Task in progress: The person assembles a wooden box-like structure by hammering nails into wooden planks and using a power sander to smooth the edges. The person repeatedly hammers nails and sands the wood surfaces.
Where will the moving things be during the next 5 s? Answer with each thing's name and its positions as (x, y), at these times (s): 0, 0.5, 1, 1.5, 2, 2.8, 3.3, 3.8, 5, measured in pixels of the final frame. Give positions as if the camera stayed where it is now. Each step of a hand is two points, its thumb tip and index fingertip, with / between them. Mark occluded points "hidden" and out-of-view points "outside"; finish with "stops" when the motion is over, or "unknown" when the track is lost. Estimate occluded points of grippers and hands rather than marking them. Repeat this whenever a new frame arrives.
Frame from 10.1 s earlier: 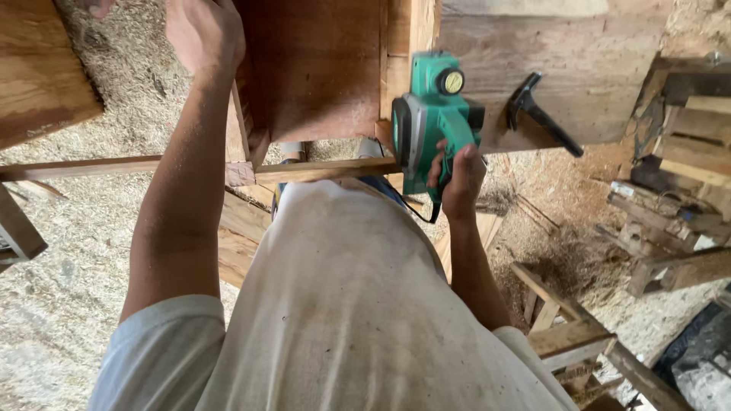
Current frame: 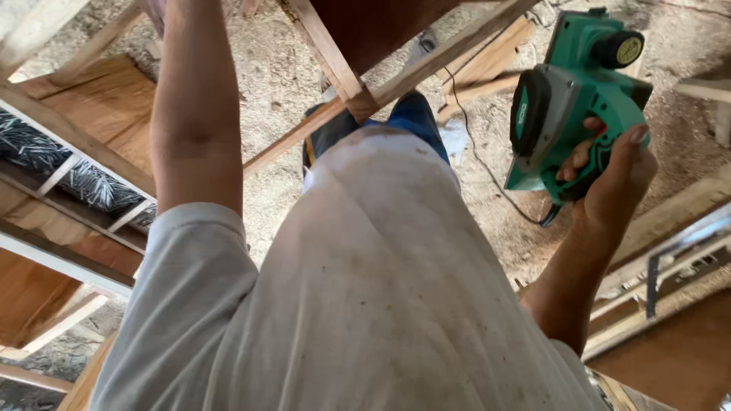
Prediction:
green electric planer: (577, 112) (536, 99) (400, 137) (402, 106) (397, 110) (390, 116) hidden hidden (488, 175)
right hand: (648, 129)/(590, 131) (602, 134)/(546, 121) (427, 166)/(398, 162) (409, 129)/(387, 129) unknown

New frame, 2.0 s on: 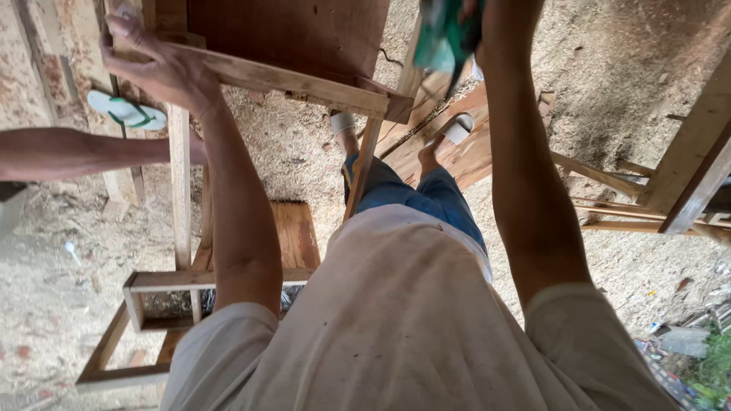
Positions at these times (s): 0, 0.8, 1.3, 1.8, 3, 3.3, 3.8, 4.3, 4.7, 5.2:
green electric planer: (426, 89) (424, 100) hidden hidden (559, 75) outside outside outside outside outside
left hand: (124, 32)/(106, 40) (122, 39)/(102, 45) (124, 37)/(102, 46) (126, 29)/(105, 31) (146, 17)/(102, 38) (147, 10)/(104, 57) (150, 43)/(131, 90) (159, 37)/(169, 68) (164, 37)/(171, 57) (151, 26)/(138, 55)

